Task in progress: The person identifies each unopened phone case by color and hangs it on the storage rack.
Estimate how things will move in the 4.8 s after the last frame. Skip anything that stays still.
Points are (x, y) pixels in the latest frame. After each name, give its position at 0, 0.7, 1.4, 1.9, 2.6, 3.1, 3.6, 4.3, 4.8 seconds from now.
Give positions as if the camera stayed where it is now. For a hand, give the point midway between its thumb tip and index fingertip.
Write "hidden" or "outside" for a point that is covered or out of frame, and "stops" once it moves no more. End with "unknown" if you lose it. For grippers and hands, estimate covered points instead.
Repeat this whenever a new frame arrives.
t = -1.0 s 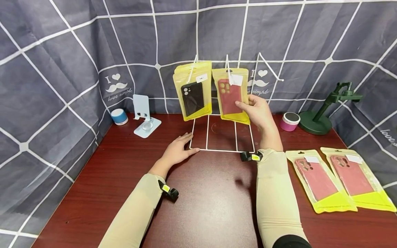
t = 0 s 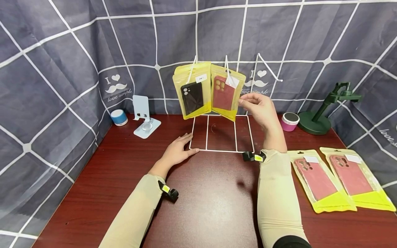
pink phone case in yellow pouch: (317, 180) (317, 180) (317, 180) (310, 181) (299, 181) (294, 175) (293, 170) (294, 169) (292, 163)
right hand: (242, 100) (253, 98) (298, 139) (295, 153) (295, 159) (291, 155) (292, 149) (293, 149) (294, 144)

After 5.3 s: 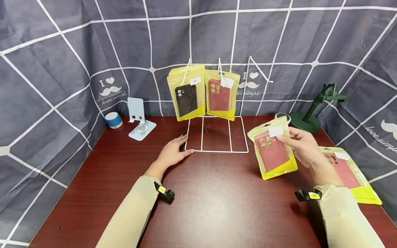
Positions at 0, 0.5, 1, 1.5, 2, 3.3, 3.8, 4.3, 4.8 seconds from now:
pink phone case in yellow pouch: (272, 149) (262, 139) (246, 126) (229, 106) (226, 110) (226, 108) (217, 102) (221, 100) (222, 99)
right hand: (280, 135) (270, 125) (256, 109) (239, 92) (234, 95) (234, 96) (223, 107) (228, 106) (230, 107)

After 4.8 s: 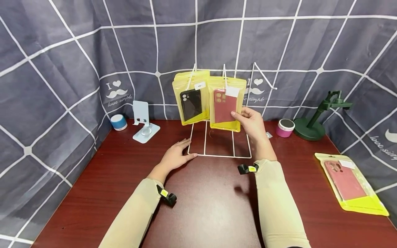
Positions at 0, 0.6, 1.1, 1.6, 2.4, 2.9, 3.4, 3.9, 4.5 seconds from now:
pink phone case in yellow pouch: (347, 183) (347, 183) (347, 183) (347, 183) (329, 173) (324, 173) (320, 172) (311, 160) (259, 168)
right hand: (234, 112) (237, 112) (247, 116) (277, 138) (320, 152) (324, 158) (326, 159) (319, 153) (265, 158)

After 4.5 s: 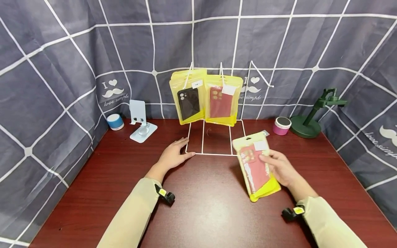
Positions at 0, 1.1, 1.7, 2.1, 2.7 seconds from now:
pink phone case in yellow pouch: (256, 166) (234, 113) (234, 114) (233, 114) (223, 106)
right hand: (263, 156) (241, 107) (241, 107) (239, 108) (232, 103)

